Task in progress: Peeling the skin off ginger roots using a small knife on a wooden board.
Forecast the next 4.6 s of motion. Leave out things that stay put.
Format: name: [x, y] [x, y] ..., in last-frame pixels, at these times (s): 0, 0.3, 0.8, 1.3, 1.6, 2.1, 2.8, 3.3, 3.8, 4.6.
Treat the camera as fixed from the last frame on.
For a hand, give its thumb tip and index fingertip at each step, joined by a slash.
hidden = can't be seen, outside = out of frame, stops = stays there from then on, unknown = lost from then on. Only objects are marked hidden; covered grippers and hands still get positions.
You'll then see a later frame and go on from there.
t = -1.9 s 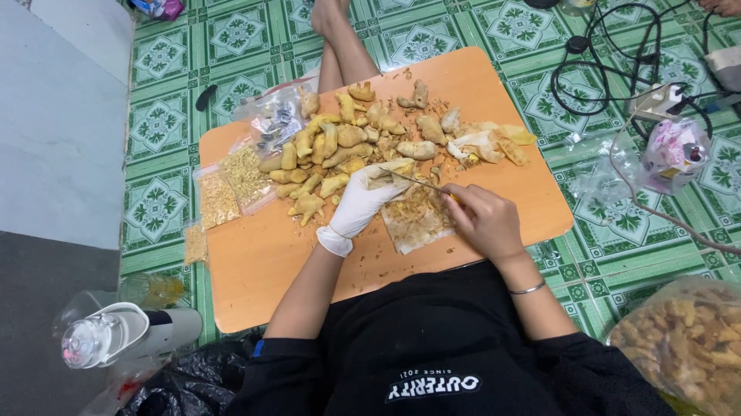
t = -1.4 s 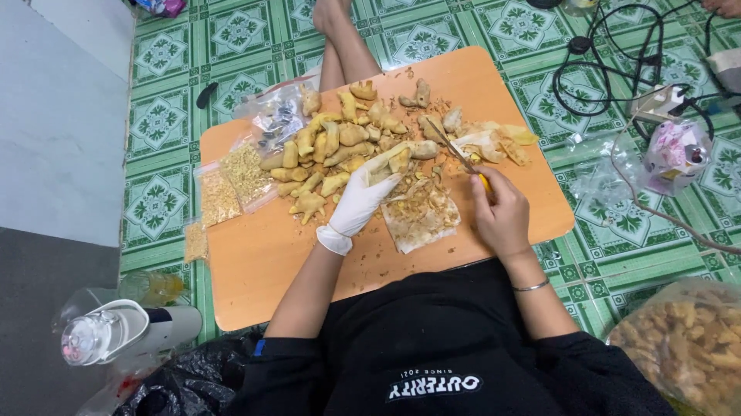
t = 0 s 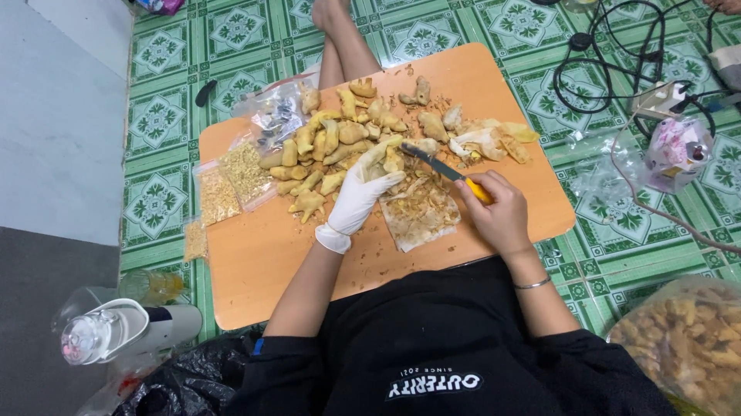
small knife with yellow handle: [448, 172] [438, 183] [438, 183] [446, 181] [436, 188] [433, 188] [432, 189] [433, 190] [443, 180] [447, 173]
piece of ginger root: [393, 161] [394, 160] [396, 163] [401, 171] [398, 171] [399, 170] [399, 173] [406, 177] [408, 177] [416, 184]
left hand: [402, 175]/[389, 143] [400, 178]/[390, 145] [399, 182]/[394, 152] [405, 186]/[402, 157] [406, 187]/[402, 158] [406, 189]/[403, 159] [398, 188]/[400, 160] [414, 195]/[415, 167] [419, 192]/[417, 163] [422, 200]/[422, 174]
right hand: [457, 184]/[463, 185] [452, 193]/[460, 192] [449, 195]/[458, 192] [454, 191]/[462, 195] [448, 197]/[458, 199] [444, 197]/[456, 197] [443, 199]/[457, 196] [444, 200]/[456, 197] [452, 192]/[461, 195] [455, 188]/[467, 193]

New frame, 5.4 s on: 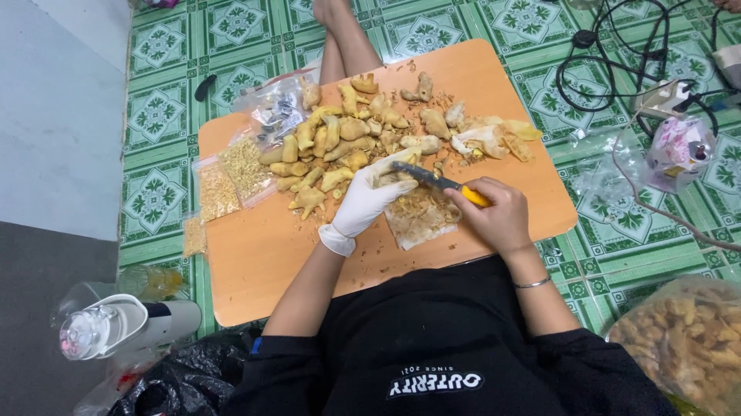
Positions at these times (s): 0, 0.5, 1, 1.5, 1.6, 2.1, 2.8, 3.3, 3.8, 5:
small knife with yellow handle: [441, 183] [434, 185] [429, 184] [428, 189] [428, 188] [430, 184] [423, 187] [430, 189] [434, 187] [438, 181]
piece of ginger root: [402, 168] [392, 166] [389, 165] [383, 172] [384, 172] [384, 165] [375, 166] [383, 169] [383, 170] [386, 161]
left hand: [415, 186]/[411, 154] [402, 187]/[397, 158] [393, 184]/[392, 155] [386, 185]/[389, 161] [384, 192]/[390, 166] [383, 189]/[387, 158] [381, 190]/[375, 156] [395, 187]/[388, 156] [406, 182]/[397, 155] [405, 174]/[397, 148]

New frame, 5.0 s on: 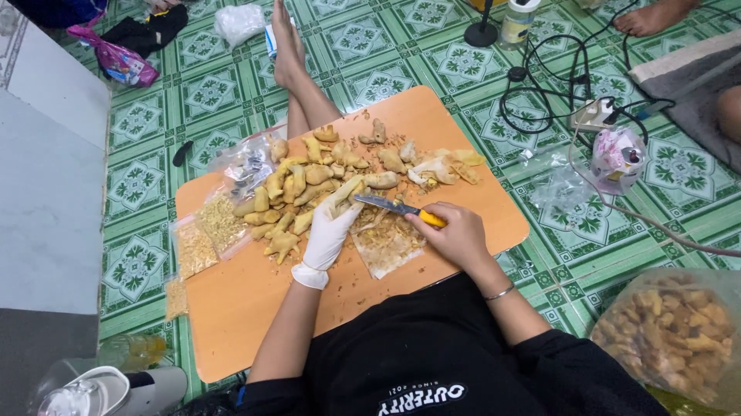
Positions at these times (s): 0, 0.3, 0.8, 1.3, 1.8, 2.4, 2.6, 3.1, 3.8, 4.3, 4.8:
piece of ginger root: [350, 194] [351, 196] [352, 195] [353, 193] [354, 192] [386, 212] [370, 200] [359, 198] [375, 201] [361, 196] [360, 195]
left hand: [368, 203]/[359, 181] [367, 207]/[359, 185] [370, 209]/[360, 184] [367, 206]/[357, 179] [366, 207]/[357, 182] [396, 227]/[386, 200] [382, 212]/[371, 184] [368, 206]/[360, 181] [387, 224]/[383, 200] [372, 209]/[364, 183] [363, 207]/[358, 184]

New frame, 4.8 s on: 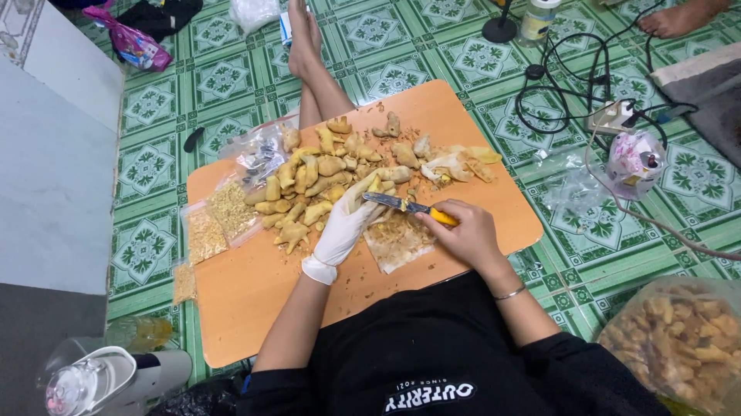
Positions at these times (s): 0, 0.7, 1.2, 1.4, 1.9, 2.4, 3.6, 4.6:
small knife with yellow handle: [410, 207] [412, 206] [423, 190] [417, 202] stops
piece of ginger root: [372, 190] [377, 192] [398, 201] [381, 192] stops
left hand: [375, 201]/[370, 178] [384, 206]/[381, 179] [399, 209]/[400, 183] [385, 198]/[380, 175] [384, 200]/[380, 181] stops
right hand: [424, 217]/[433, 215] [423, 216]/[433, 214] [433, 203]/[440, 206] [428, 211]/[437, 212] stops

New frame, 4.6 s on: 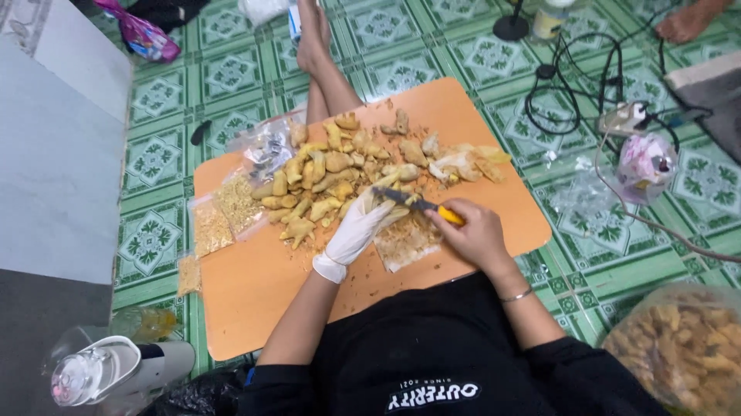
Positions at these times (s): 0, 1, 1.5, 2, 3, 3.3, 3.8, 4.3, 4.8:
small knife with yellow handle: [420, 203] [421, 201] [422, 199] [429, 189] [422, 195] [419, 200] [421, 199] [426, 199] [421, 203]

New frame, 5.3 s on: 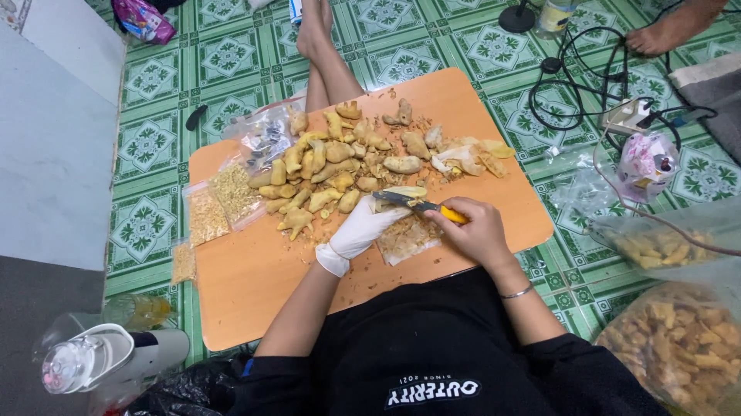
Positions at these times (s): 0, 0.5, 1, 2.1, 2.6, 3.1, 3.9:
small knife with yellow handle: [421, 206] [426, 194] [429, 188] [431, 188] [433, 186] [423, 198] [420, 202]
piece of ginger root: [403, 193] [400, 195] [387, 183] [376, 174] [380, 175] [383, 177] [388, 183]
left hand: [412, 209]/[413, 195] [408, 203]/[408, 185] [383, 188]/[384, 171] [379, 183]/[373, 163] [384, 188]/[379, 159] [387, 192]/[379, 164] [395, 196]/[384, 163]
right hand: [432, 214]/[441, 218] [437, 206]/[445, 210] [439, 201]/[446, 206] [441, 201]/[448, 205] [444, 200]/[449, 206] [435, 209]/[445, 211] [431, 213]/[444, 211]

